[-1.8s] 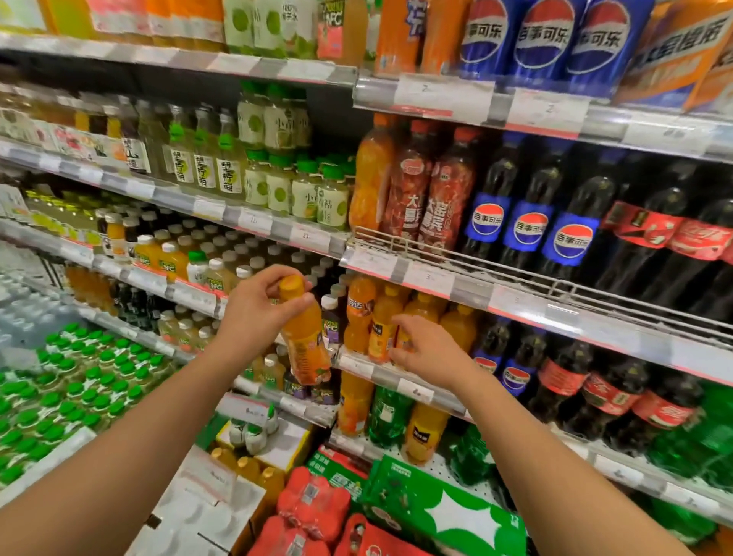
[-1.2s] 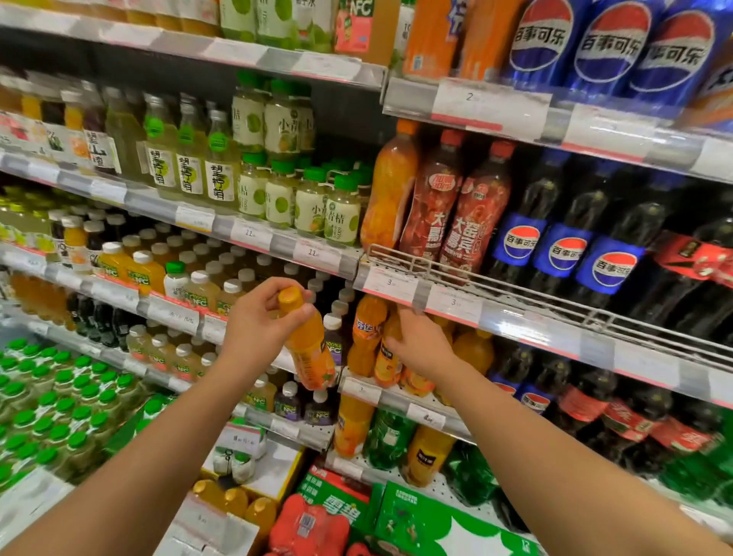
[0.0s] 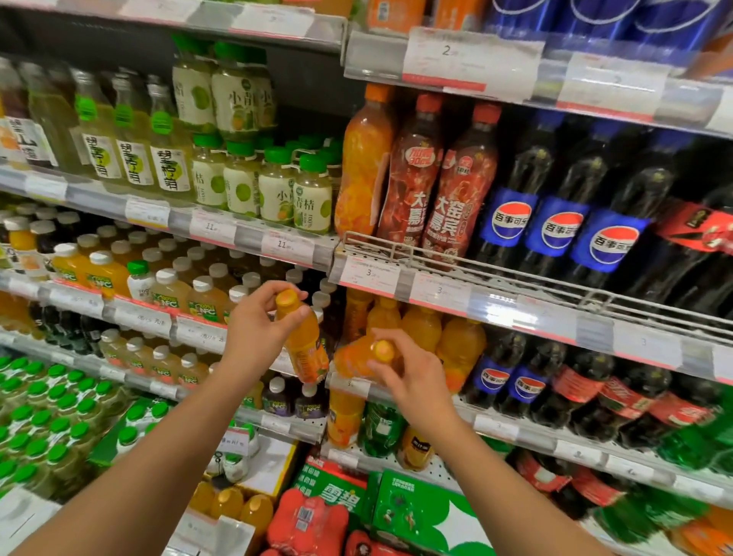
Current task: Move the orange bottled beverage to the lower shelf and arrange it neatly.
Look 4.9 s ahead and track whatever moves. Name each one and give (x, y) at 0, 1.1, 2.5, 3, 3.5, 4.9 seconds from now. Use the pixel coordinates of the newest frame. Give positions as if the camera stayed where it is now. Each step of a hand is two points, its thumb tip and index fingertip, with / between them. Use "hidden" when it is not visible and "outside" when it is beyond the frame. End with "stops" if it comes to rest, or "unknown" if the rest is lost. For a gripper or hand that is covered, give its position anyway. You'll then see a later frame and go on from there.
orange juice bottle with orange cap: (302, 337) (350, 334) stops
orange Fanta bottle: (361, 357) (505, 418) outside outside outside outside
left hand: (306, 310)/(302, 296) (366, 303)/(357, 291) outside outside outside outside
right hand: (369, 361)/(371, 337) (536, 409)/(545, 395) outside outside outside outside

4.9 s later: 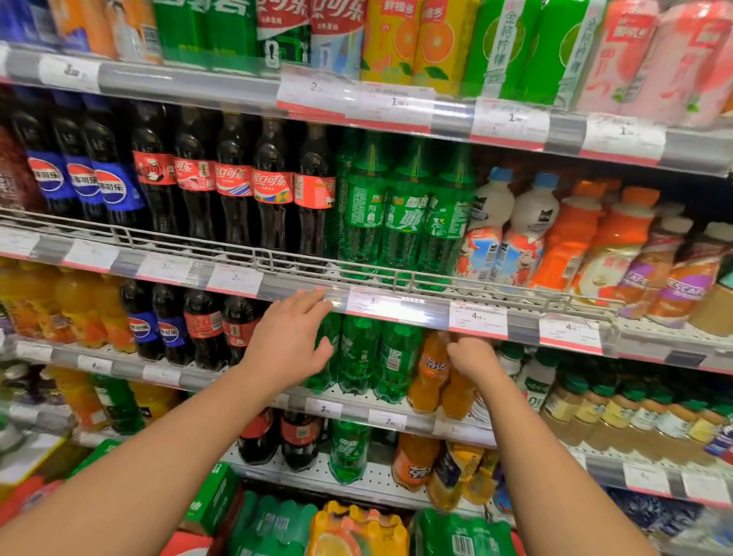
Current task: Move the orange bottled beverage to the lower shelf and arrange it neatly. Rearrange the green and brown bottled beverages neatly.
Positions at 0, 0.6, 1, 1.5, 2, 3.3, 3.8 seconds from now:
orange Fanta bottle: (460, 390) (457, 390) (472, 363) (472, 363) hidden hidden hidden
left hand: (326, 340)/(327, 303) (327, 340)/(328, 303) (323, 342)/(328, 306) (145, 372)/(165, 354) outside outside outside
right hand: (453, 347)/(453, 360) (450, 349)/(448, 363) (431, 351)/(445, 353) (232, 403)/(236, 371) outside outside outside

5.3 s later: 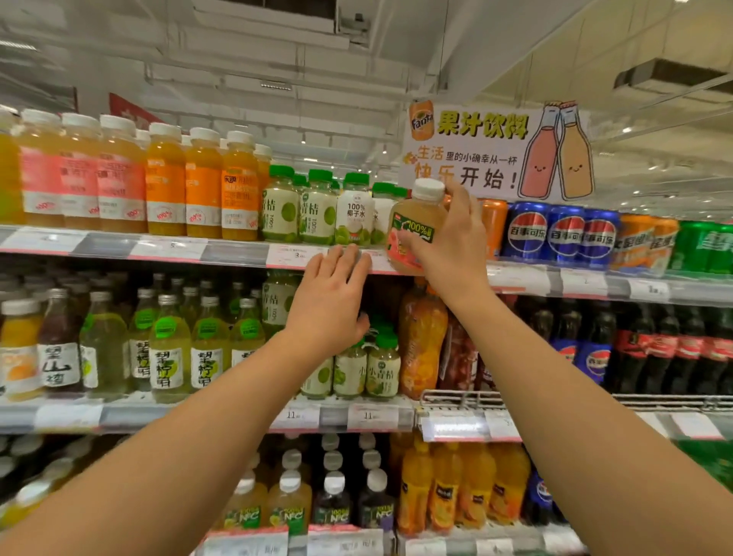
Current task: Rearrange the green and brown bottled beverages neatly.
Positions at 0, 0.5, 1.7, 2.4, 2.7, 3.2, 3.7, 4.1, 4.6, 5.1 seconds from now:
brownish NFC juice bottle with white cap: (417, 227) (421, 335) (248, 462) (174, 489) (160, 491) (132, 495) (130, 511) (139, 517) stops
white coconut water bottle with green cap: (152, 509) (152, 509) (152, 509) (133, 508) (65, 503) (8, 486) (12, 472) (33, 453) (188, 446) (273, 438)
left hand: (367, 315)/(362, 255) (317, 397)/(309, 331) (135, 499)/(147, 467) (131, 504)/(130, 479) (61, 502)/(60, 474) outside (6, 459)/(13, 426) (30, 442)/(33, 407) (195, 423)/(204, 382) (287, 410)/(286, 344)
right hand: (399, 231)/(444, 185) (403, 347)/(436, 304) (227, 486)/(249, 431) (155, 510)/(183, 462) (143, 507)/(180, 461) (116, 504)/(146, 480) (145, 502)/(147, 488) (143, 501)/(142, 477) (225, 427)/(225, 405) (253, 461)/(262, 391)

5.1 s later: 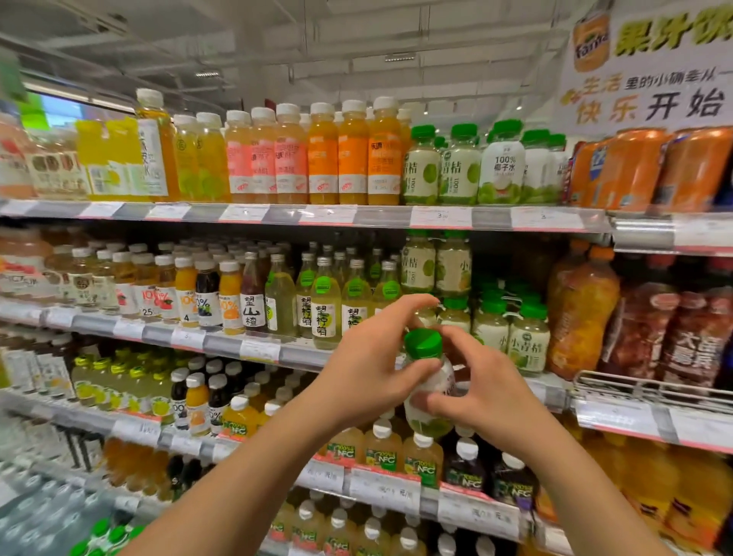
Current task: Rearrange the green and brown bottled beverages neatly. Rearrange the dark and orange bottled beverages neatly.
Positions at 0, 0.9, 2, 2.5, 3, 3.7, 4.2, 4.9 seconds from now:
white coconut water bottle with green cap: (427, 384) (565, 244) (552, 155) (551, 166) (544, 164) (544, 164) (544, 164) hidden
left hand: (439, 361)/(438, 299) (453, 256)/(448, 217) (451, 256)/(445, 237) (447, 258)/(445, 237) (442, 264)/(437, 232) (348, 354)/(363, 347) (154, 307)/(172, 302) (107, 234)/(113, 200)
right hand: (410, 401)/(417, 340) (549, 237)/(568, 196) (520, 145)/(578, 117) (534, 174)/(571, 146) (530, 189)/(564, 158) (367, 277)/(373, 233) (255, 278)/(262, 237) (176, 286)/(191, 254)

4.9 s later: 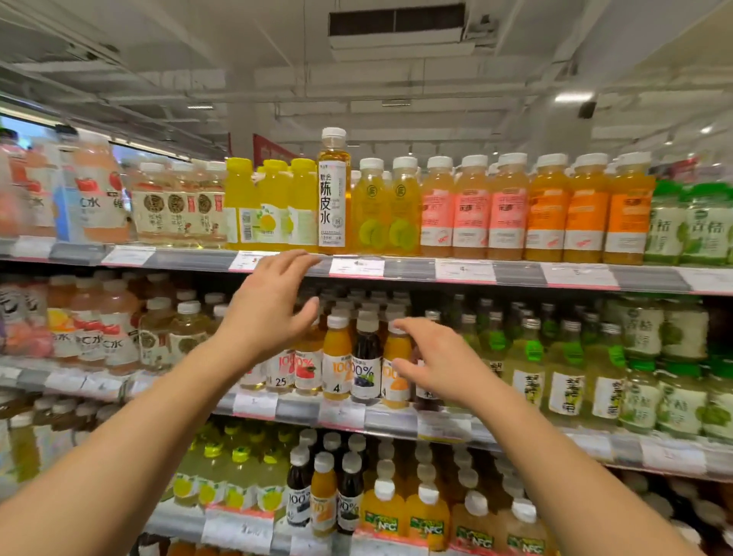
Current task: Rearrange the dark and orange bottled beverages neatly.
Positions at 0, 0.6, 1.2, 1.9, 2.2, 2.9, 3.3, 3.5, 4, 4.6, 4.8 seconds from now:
small dark juice bottle with white cap: (366, 359) (364, 366) (370, 368) (411, 358) (407, 372) (373, 429) (372, 428) (377, 429) (380, 436) (327, 473) (327, 487)
small orange juice bottle with white cap: (323, 493) (323, 493) (323, 493) (323, 493) (323, 493) (326, 492) (328, 491) (328, 496) (312, 495) (246, 467) (222, 460)
left hand: (318, 298)/(318, 255) (342, 314)/(339, 275) (351, 317)/(341, 274) (342, 319)/(342, 270) (330, 337)/(335, 303) (328, 488)/(329, 457) (327, 490)/(328, 461) (327, 494)/(329, 466) (314, 489)/(311, 464) (240, 461)/(234, 436) (214, 455)/(207, 428)
right hand: (392, 360)/(390, 318) (358, 340)/(371, 334) (364, 347)/(379, 326) (422, 350)/(432, 331) (427, 360)/(436, 348) (381, 418)/(391, 400) (379, 418)/(387, 399) (385, 419)/(395, 400) (387, 425)/(397, 409) (333, 459)/(340, 443) (326, 471)/(332, 454)

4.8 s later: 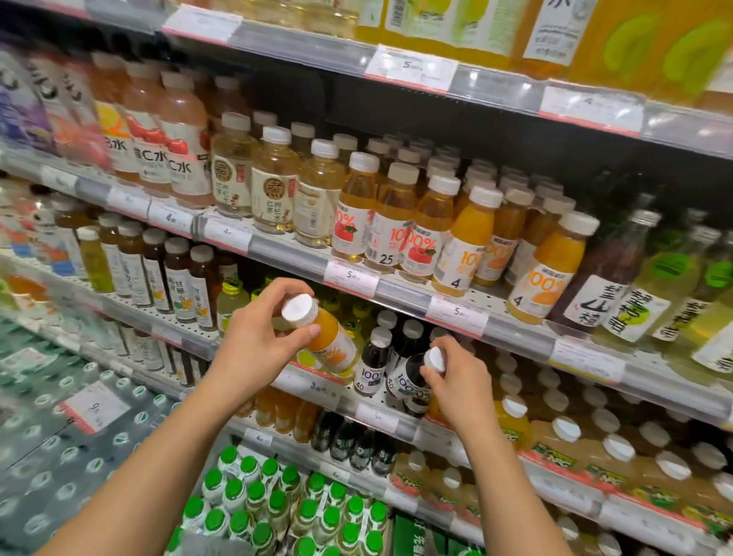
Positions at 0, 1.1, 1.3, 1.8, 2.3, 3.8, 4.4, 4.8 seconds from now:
small orange juice bottle with white cap: (323, 336) (420, 293) (492, 272) (567, 263) (528, 256) (510, 257) stops
left hand: (317, 330)/(311, 299) (422, 280)/(425, 242) (496, 254)/(503, 212) (602, 249)/(609, 194) (434, 325)/(437, 318) (506, 206)/(494, 181) (502, 208)/(498, 182) (495, 211)/(505, 183)
right hand: (422, 367)/(431, 351) (423, 364)/(424, 337) (473, 345)/(471, 330) (529, 273)/(559, 248) (509, 257)/(541, 246) (576, 208)/(595, 182) (565, 226)/(581, 197) (568, 233)/(574, 205)

